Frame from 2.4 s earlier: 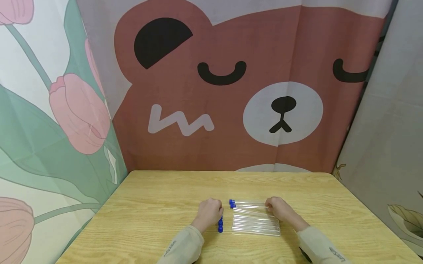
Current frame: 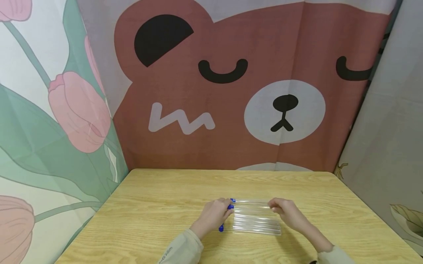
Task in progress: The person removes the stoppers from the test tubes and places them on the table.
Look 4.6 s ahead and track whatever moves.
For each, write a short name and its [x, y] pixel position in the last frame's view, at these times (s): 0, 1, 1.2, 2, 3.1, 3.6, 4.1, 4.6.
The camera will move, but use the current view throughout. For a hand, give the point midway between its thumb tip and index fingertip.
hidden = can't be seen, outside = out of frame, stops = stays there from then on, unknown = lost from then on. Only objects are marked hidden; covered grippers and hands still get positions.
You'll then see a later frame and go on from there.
left hand: [234, 210] [234, 213] [235, 212] [232, 211] [230, 213] [227, 213] stops

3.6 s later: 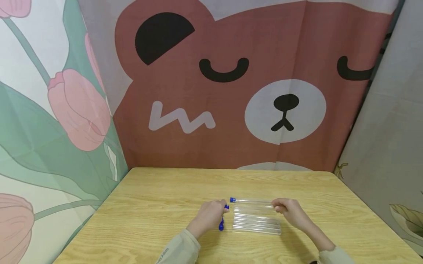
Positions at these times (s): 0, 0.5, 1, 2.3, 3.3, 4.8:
blue stopper: [227, 207] [226, 208] [226, 209] [227, 210] [227, 213] [228, 216]
left hand: [228, 213] [227, 213] [227, 214] [227, 217] [228, 219] [229, 222]

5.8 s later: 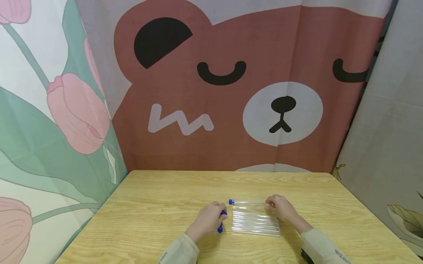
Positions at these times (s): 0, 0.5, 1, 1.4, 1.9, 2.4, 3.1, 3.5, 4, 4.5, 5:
blue stopper: [224, 213] [221, 210] [220, 202] [218, 200] [217, 199] [216, 200] [218, 201] [218, 201] [218, 201] [218, 201] hidden
left hand: [228, 216] [225, 213] [222, 205] [220, 203] [217, 201] [216, 201] [217, 200] [214, 201] [213, 201] [216, 202] [222, 203]

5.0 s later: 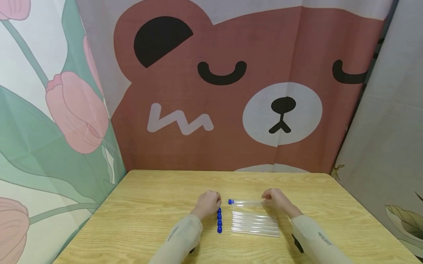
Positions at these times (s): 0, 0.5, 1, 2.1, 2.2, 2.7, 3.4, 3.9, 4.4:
left hand: [222, 203] [228, 205] [231, 208] [236, 212] stops

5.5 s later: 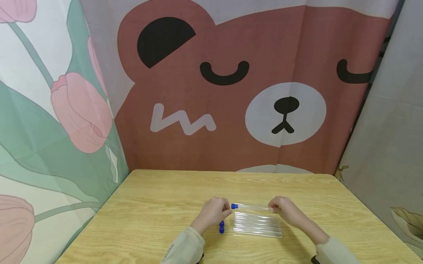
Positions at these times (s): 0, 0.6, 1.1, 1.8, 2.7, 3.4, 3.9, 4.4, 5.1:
blue stopper: [234, 206] [232, 207] [230, 209] [228, 205] [227, 209] [226, 209] [226, 211] [227, 212] [227, 214]
left hand: [232, 212] [236, 209] [233, 212] [227, 211] [228, 214] [227, 215] [227, 217] [227, 218] [228, 220]

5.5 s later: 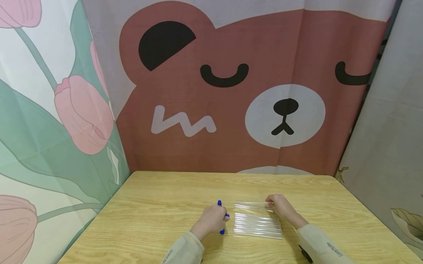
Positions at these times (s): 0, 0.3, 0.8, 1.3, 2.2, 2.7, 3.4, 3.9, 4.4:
left hand: [228, 222] [228, 223] [228, 224] [228, 224] [228, 224] [232, 220] [230, 219] [230, 220] [228, 212]
right hand: [269, 205] [270, 206] [269, 207] [269, 208] [268, 204] [266, 205] [266, 208] [266, 214] [265, 217]

